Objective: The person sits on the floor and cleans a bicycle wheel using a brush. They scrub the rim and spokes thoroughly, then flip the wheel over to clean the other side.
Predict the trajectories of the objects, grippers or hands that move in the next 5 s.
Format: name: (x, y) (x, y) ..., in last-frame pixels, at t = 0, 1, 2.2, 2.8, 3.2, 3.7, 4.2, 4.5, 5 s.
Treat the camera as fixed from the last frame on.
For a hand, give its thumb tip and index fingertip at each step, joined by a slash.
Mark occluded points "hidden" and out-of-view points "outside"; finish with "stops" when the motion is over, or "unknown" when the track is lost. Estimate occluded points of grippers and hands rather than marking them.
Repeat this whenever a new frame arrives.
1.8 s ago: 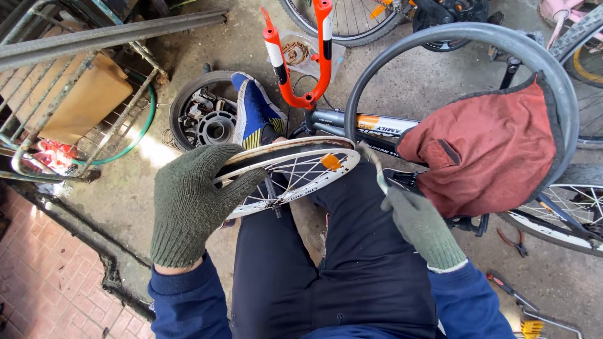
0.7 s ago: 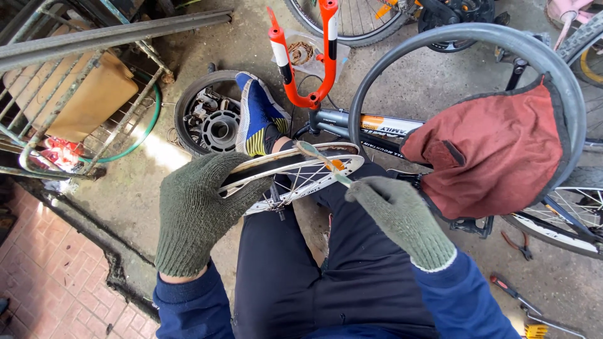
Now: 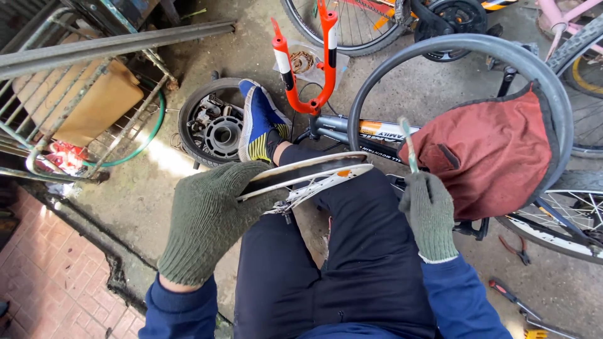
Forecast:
white spoked bicycle wheel with orange reflector: (294, 183) (286, 192) (317, 215) (313, 210) (310, 211) (310, 210) (309, 207) (296, 212) (291, 218)
green and white toothbrush: (412, 155) (377, 138) (388, 192) (386, 191) (402, 218) (403, 221) (408, 203) (397, 227) (394, 229)
left hand: (275, 199)/(266, 169) (216, 189)/(212, 185) (270, 203)/(255, 196) (325, 225)/(298, 188) (306, 218)/(293, 192) (306, 216)/(294, 192) (299, 215)/(294, 190) (284, 220)/(288, 194) (281, 223)/(288, 193)
right hand: (418, 176)/(405, 181) (370, 163)/(376, 156) (401, 212)/(405, 203) (399, 213)/(402, 206) (424, 237)/(420, 226) (429, 235)/(424, 228) (432, 219)/(427, 209) (415, 238)/(409, 230) (412, 236)/(403, 228)

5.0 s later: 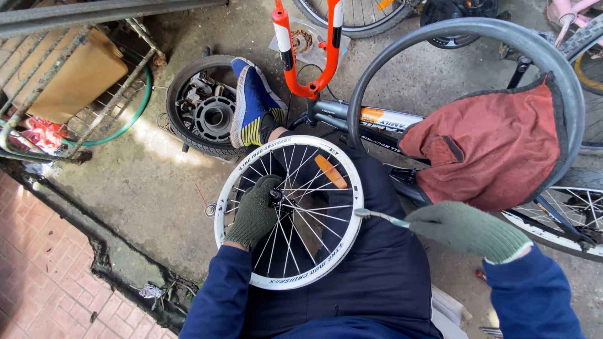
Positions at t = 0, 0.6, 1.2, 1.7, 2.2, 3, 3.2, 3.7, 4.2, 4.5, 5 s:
white spoked bicycle wheel with orange reflector: (285, 205) (284, 205) (285, 205) (286, 205) (286, 206) (272, 202) (274, 203) (274, 203) (281, 204) (308, 202) (310, 202)
green and white toothbrush: (393, 220) (383, 190) (379, 175) (367, 187) (364, 181) (342, 126) (337, 114) (322, 123) (378, 134) (383, 170) (393, 192)
left hand: (274, 210)/(282, 180) (279, 209)/(279, 180) (281, 207)/(280, 181) (285, 207)/(282, 181) (282, 210)/(281, 184) (264, 200)/(259, 180) (270, 203)/(263, 183) (262, 205)/(260, 182) (287, 214)/(275, 184) (305, 206)/(308, 181) (308, 207)/(307, 177)
right hand: (411, 229)/(401, 219) (401, 199)/(397, 189) (391, 185)/(393, 177) (382, 199)/(392, 203) (377, 192)/(388, 197) (351, 165)/(342, 163) (346, 128)/(350, 120) (329, 151)/(329, 143) (377, 154)/(380, 147) (381, 188)/(388, 166) (407, 211)/(403, 189)

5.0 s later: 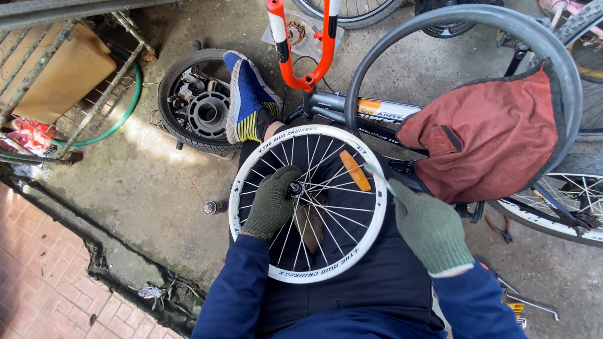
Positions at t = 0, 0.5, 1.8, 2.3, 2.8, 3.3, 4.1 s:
green and white toothbrush: (386, 185) (387, 189) (380, 164) (385, 183) (383, 172) (369, 152) (382, 165)
right hand: (401, 203)/(396, 181) (387, 199)/(410, 200) (390, 177)/(389, 161) (386, 209)/(391, 187) (395, 188)/(392, 171) (384, 161)/(379, 148) (395, 175)/(390, 163)

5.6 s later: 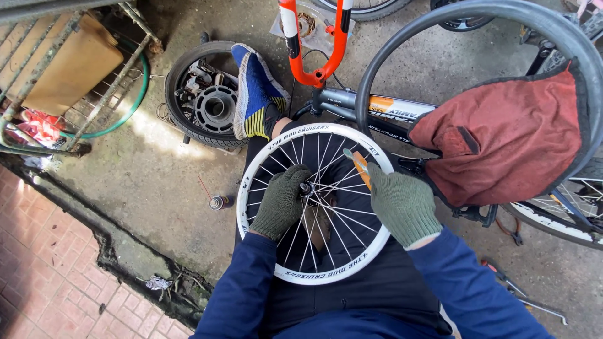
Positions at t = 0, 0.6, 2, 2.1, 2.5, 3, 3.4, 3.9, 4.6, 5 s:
green and white toothbrush: (362, 167) (363, 164) (334, 176) (335, 174) (336, 179) (324, 203) (318, 202) (324, 188) (319, 193) (315, 187)
left hand: (306, 199)/(311, 174) (307, 199)/(303, 164) (312, 198)/(305, 166) (312, 198)/(305, 165) (314, 202)/(305, 166) (308, 191)/(303, 166) stops
right hand: (378, 184)/(376, 165) (365, 177)/(375, 170) (349, 198)/(345, 174) (353, 196)/(348, 172) (352, 205)/(349, 182) (338, 235)/(335, 203) (336, 224)/(329, 201) (336, 208)/(335, 189) (334, 223)/(332, 190) (329, 211)/(327, 182)

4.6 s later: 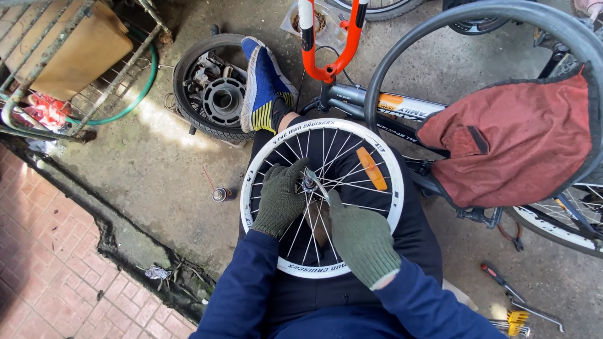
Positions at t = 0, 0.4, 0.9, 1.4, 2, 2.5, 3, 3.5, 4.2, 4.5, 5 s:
left hand: (316, 194)/(306, 158) (317, 192)/(305, 159) (314, 193)/(305, 158) (317, 194)/(306, 158) (305, 200)/(305, 167) (307, 187)/(307, 177) (304, 188)/(306, 181) (303, 185)/(303, 179) stops
right hand: (337, 221)/(336, 188) (333, 209)/(332, 180) (339, 218)/(338, 200) (332, 222)/(338, 196) (336, 220)/(339, 194) (339, 234)/(336, 201) (339, 237)/(340, 200) (337, 237)/(336, 198) (333, 234)/(343, 227) (325, 213)/(330, 190) (331, 218)/(334, 195)

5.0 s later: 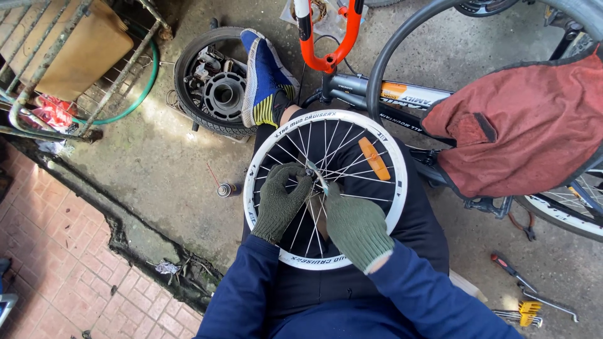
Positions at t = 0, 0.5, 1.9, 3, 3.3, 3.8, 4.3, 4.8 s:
right hand: (334, 212)/(337, 189) (341, 234)/(342, 194) (338, 214)/(339, 185) (339, 231)/(340, 190) (324, 206)/(334, 185) (338, 220)/(339, 187) (340, 230)/(338, 190) (332, 216)/(338, 188)

